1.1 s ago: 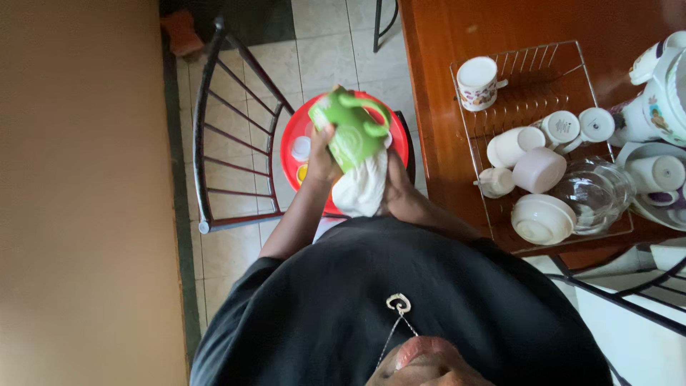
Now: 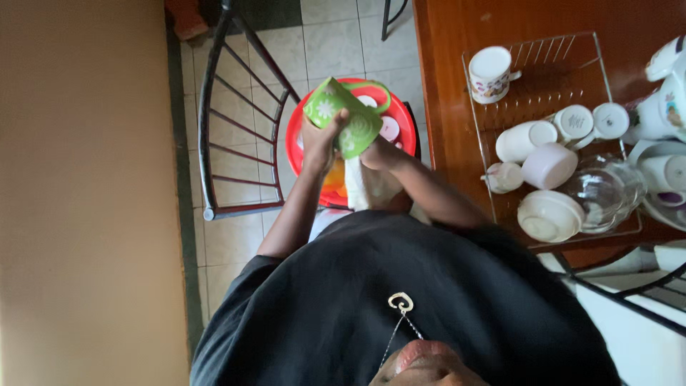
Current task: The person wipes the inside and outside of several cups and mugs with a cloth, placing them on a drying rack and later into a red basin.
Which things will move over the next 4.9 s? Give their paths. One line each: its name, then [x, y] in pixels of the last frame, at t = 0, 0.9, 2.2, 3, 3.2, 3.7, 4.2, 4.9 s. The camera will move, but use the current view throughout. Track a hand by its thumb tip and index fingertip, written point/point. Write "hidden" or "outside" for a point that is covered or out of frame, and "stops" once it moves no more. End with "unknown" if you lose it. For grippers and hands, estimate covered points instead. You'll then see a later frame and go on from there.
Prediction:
green patterned mug: [342, 118] [335, 122] [323, 121] [350, 94] [357, 115] [339, 118] [340, 119] [533, 110]
white cloth: [367, 182] [376, 126] [364, 141] [362, 166] [366, 170] [351, 119] [365, 156] [377, 101]
left hand: [340, 107]/[325, 92] [317, 102]/[338, 94] [291, 106]/[318, 85] [313, 106]/[323, 83] [326, 107]/[348, 99] [314, 113]/[330, 112] [305, 121]/[318, 117] [468, 138]/[474, 122]
right hand: [342, 138]/[332, 132] [369, 104]/[372, 82] [370, 119]/[368, 102] [382, 111]/[362, 99] [397, 92]/[370, 93] [364, 116]/[371, 86] [361, 125]/[375, 96] [510, 118]/[553, 96]

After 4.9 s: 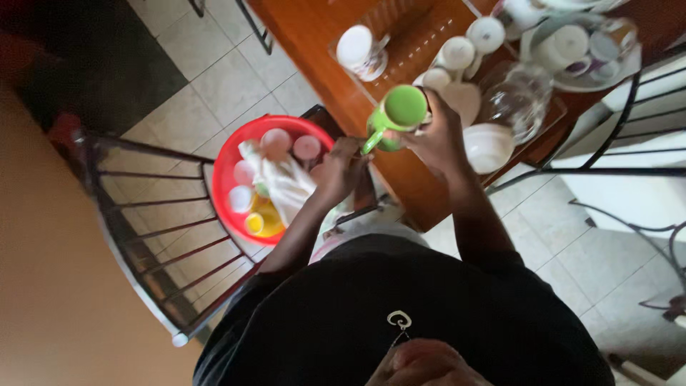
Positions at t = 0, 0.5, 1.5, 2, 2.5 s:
green patterned mug: [398, 116] outside [373, 2] stops
white cloth: [283, 182] [283, 182] [283, 182] [293, 156] [314, 166]
left hand: [368, 158]/[363, 143] [365, 43]/[361, 27] [303, 68]/[318, 58] [296, 183]/[293, 169] [287, 201]/[253, 177]
right hand: [384, 134]/[408, 93] [371, 9]/outside [333, 37]/outside [281, 161]/[286, 129] [313, 129]/[313, 119]

